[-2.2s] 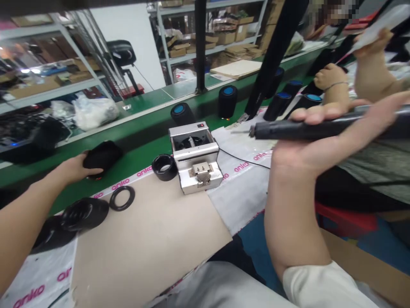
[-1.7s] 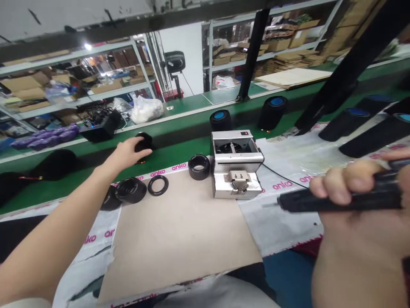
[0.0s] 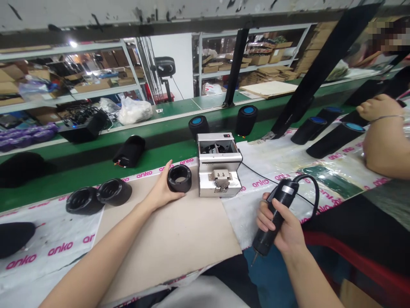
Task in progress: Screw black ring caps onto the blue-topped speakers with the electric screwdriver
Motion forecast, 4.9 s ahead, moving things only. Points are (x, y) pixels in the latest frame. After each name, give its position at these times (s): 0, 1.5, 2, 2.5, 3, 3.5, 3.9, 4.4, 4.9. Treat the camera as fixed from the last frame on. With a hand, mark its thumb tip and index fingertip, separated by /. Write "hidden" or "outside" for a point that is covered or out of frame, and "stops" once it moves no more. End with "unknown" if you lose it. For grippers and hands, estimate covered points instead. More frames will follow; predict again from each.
black electric screwdriver: (274, 217) (278, 215) (201, 235) (185, 234) (184, 233) (217, 188) (184, 191) (198, 208) (168, 246)
black blue-topped speaker: (199, 127) (122, 178) (141, 232) (148, 238) (144, 251) (145, 243) (147, 239) stops
black ring cap: (179, 175) (179, 187) (179, 187) (179, 187) (179, 187) (179, 187) (175, 189) (166, 199) (137, 241)
stack of black ring caps: (179, 181) (179, 191) stops
left hand: (184, 194)/(170, 159) (139, 187)/(97, 158) (160, 239)/(120, 213) (152, 260)/(131, 212) (157, 273)/(142, 219) (159, 257)/(143, 215) (160, 256)/(142, 214) (158, 258)/(142, 211) (161, 271)/(143, 208)
right hand: (270, 200)/(265, 199) (275, 200)/(270, 197) (169, 242)/(177, 217) (153, 255)/(164, 218) (155, 267)/(165, 226) (192, 196)/(202, 176) (181, 197)/(180, 191) (167, 224)/(178, 202) (154, 265)/(143, 235)

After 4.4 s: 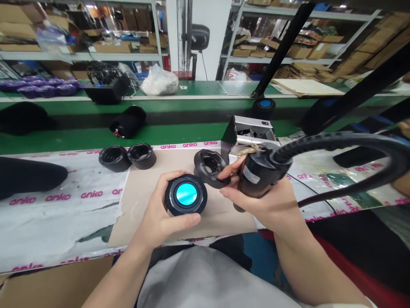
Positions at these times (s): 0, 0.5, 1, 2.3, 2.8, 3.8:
black electric screwdriver: (255, 178) (221, 205) (225, 186) (209, 184) (206, 189) (347, 113)
black blue-topped speaker: (186, 196) (185, 198) (189, 196) (186, 197) (185, 198) (230, 187)
black ring cap: (211, 167) (184, 197) (189, 194) (186, 196) (185, 198) (224, 186)
left hand: (201, 215)/(183, 175) (203, 226)/(182, 173) (202, 225)/(180, 171) (200, 233)/(182, 174) (195, 235)/(179, 174) (238, 203)/(224, 165)
right hand: (218, 188)/(228, 171) (202, 219)/(197, 192) (194, 218)/(196, 173) (192, 219)/(194, 179) (190, 219)/(189, 178) (347, 95)/(305, 126)

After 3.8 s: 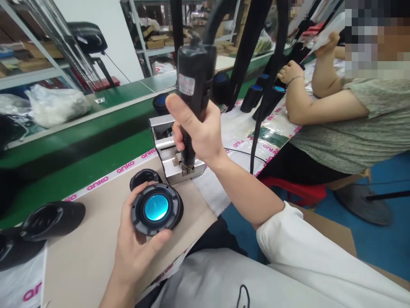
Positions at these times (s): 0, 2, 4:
black electric screwdriver: (193, 98) (199, 69) hidden
black blue-topped speaker: (158, 209) (156, 209) (153, 216)

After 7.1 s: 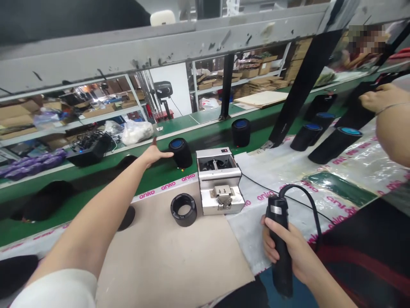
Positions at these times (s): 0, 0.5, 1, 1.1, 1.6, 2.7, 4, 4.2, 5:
black electric screwdriver: (279, 246) (281, 245) (265, 241) (230, 220) (189, 209) (178, 253) (171, 236) (167, 238) (267, 168)
black blue-topped speaker: (181, 153) (177, 154) (112, 245) (128, 253) (133, 272) (132, 272) (131, 272) (133, 270) (181, 243)
black ring cap: (183, 206) (183, 206) (183, 206) (183, 206) (178, 210) (142, 261) (146, 259) (145, 259) (181, 240)
left hand: (165, 143)/(161, 140) (183, 141)/(178, 138) (135, 248)/(105, 238) (147, 252)/(112, 240) (155, 287)/(123, 243) (166, 292)/(133, 223) (166, 290)/(137, 222) (165, 292)/(139, 225) (195, 262)/(174, 216)
right hand: (262, 215)/(268, 236) (264, 217)/(268, 233) (235, 234)/(242, 230) (212, 235)/(216, 218) (189, 217)/(185, 207) (157, 282)/(152, 246) (153, 285)/(154, 234) (151, 288)/(152, 233) (256, 157)/(249, 167)

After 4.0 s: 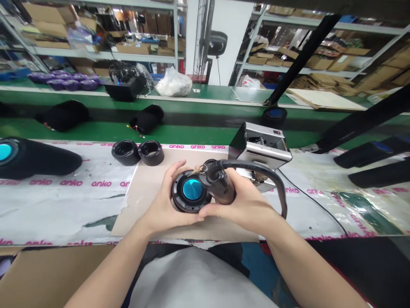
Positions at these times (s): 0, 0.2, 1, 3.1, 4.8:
black electric screwdriver: (218, 182) (215, 182) (407, 149) outside hidden
black blue-topped speaker: (192, 192) (191, 191) (216, 190) (223, 189) (225, 185)
black ring cap: (192, 190) (191, 190) (224, 189) (233, 188) (228, 185)
left hand: (206, 217)/(185, 160) (205, 218)/(185, 163) (234, 209)/(219, 168) (245, 211)/(230, 169) (244, 211)/(228, 167)
right hand: (197, 209)/(199, 175) (195, 210)/(199, 174) outside/(358, 145) outside/(367, 111) unknown

